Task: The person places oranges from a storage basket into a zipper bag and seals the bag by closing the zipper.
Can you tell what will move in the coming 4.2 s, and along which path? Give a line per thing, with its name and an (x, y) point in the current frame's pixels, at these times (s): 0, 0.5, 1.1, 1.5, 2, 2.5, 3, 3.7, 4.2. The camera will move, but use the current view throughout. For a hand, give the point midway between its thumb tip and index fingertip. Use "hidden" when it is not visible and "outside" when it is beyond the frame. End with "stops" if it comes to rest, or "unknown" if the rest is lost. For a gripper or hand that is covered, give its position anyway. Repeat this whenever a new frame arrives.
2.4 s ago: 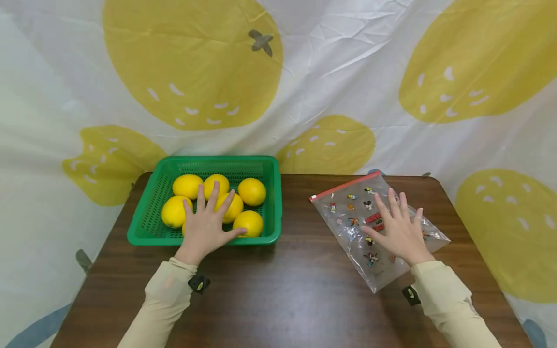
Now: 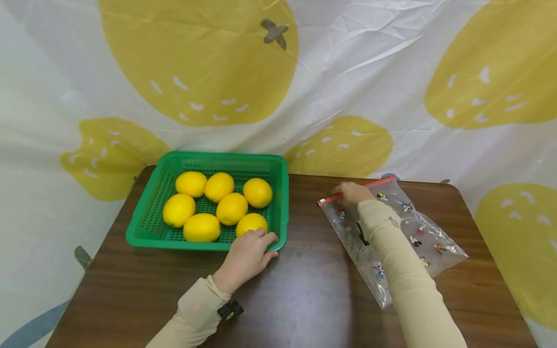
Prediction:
clear cartoon-print zipper bag with red zip: (389, 238) (390, 239) (392, 241) (393, 237) (391, 235) (391, 232) (381, 233) (376, 234) (371, 233)
left hand: (281, 244) (280, 243) (280, 244) (280, 244) (281, 243) (281, 243) (281, 242) (289, 221) (324, 180)
right hand: (336, 197) (336, 199) (339, 200) (344, 191) (353, 183) (357, 180) (359, 180) (357, 183) (353, 184)

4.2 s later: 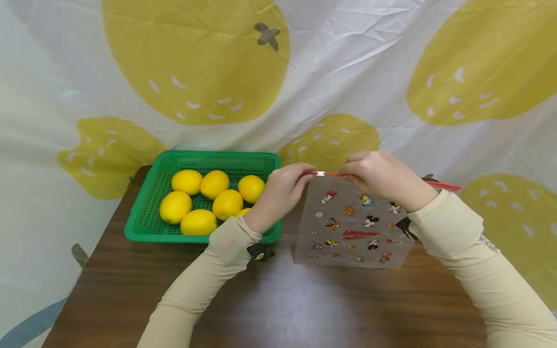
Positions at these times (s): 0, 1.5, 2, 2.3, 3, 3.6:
clear cartoon-print zipper bag with red zip: (359, 219) (354, 224) (347, 215) (346, 214) stops
left hand: (316, 173) (314, 174) (305, 172) (302, 170) (292, 170) (302, 191)
right hand: (343, 176) (326, 173) (353, 170) (370, 168) (407, 167) (394, 151)

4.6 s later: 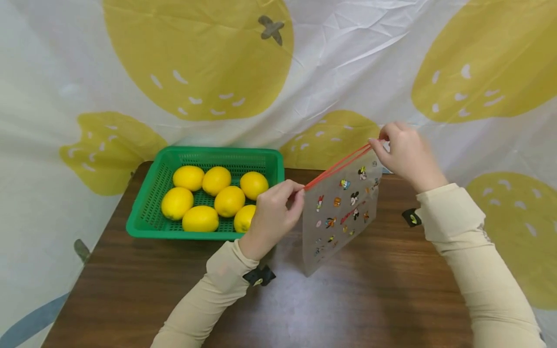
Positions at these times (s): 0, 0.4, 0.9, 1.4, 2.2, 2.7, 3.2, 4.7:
clear cartoon-print zipper bag with red zip: (340, 206) (341, 207) (350, 210) (347, 216) (346, 209) (346, 209) (341, 206) (334, 212)
left hand: (305, 191) (307, 191) (318, 199) (340, 168) (319, 170) (319, 182) (310, 180) (289, 171)
right hand: (374, 145) (365, 167) (366, 169) (360, 172) (372, 174) (370, 190) unknown

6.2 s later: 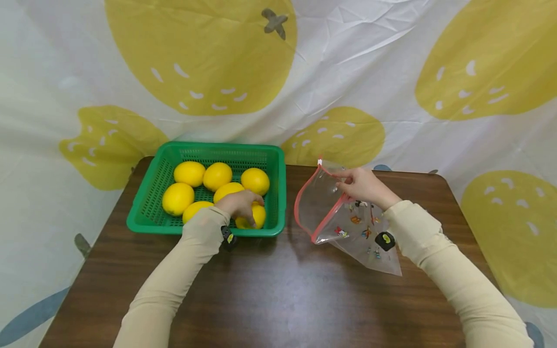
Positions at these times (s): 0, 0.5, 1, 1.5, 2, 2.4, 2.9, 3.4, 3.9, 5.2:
yellow citrus fruit: (252, 216) (251, 216) (252, 206) (267, 195) (305, 199) (311, 207) (313, 214) (372, 214) stops
left hand: (265, 213) (266, 213) (263, 201) (271, 187) (302, 189) (314, 199) (319, 208) (314, 203) (275, 188) (220, 206)
right hand: (333, 179) (333, 180) (334, 180) (333, 181) (333, 181) (334, 181) (335, 182) (338, 180) (344, 175) (348, 180)

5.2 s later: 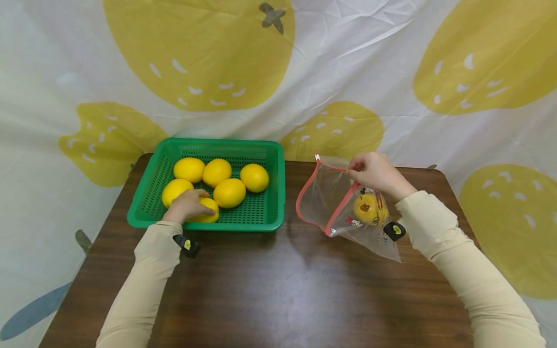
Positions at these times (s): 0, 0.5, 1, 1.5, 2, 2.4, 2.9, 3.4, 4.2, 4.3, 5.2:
yellow citrus fruit: (203, 210) (203, 210) (203, 209) (201, 204) (227, 194) (253, 192) (283, 191) (308, 197) (328, 216) (344, 208) (344, 208)
left hand: (219, 201) (220, 204) (220, 203) (219, 195) (241, 186) (265, 184) (292, 184) (316, 190) (323, 195) (322, 193) (255, 171)

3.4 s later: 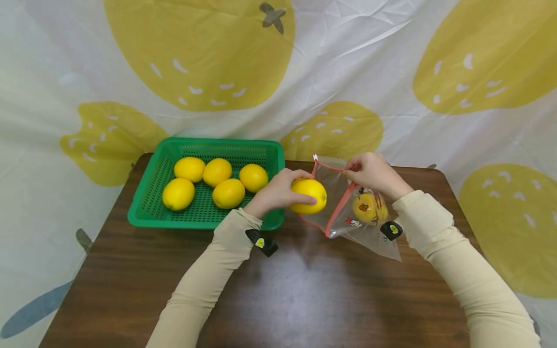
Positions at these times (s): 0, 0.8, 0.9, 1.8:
yellow citrus fruit: (307, 196) (328, 215) (344, 207) (344, 207)
left hand: (315, 189) (323, 195) (321, 192) (255, 170)

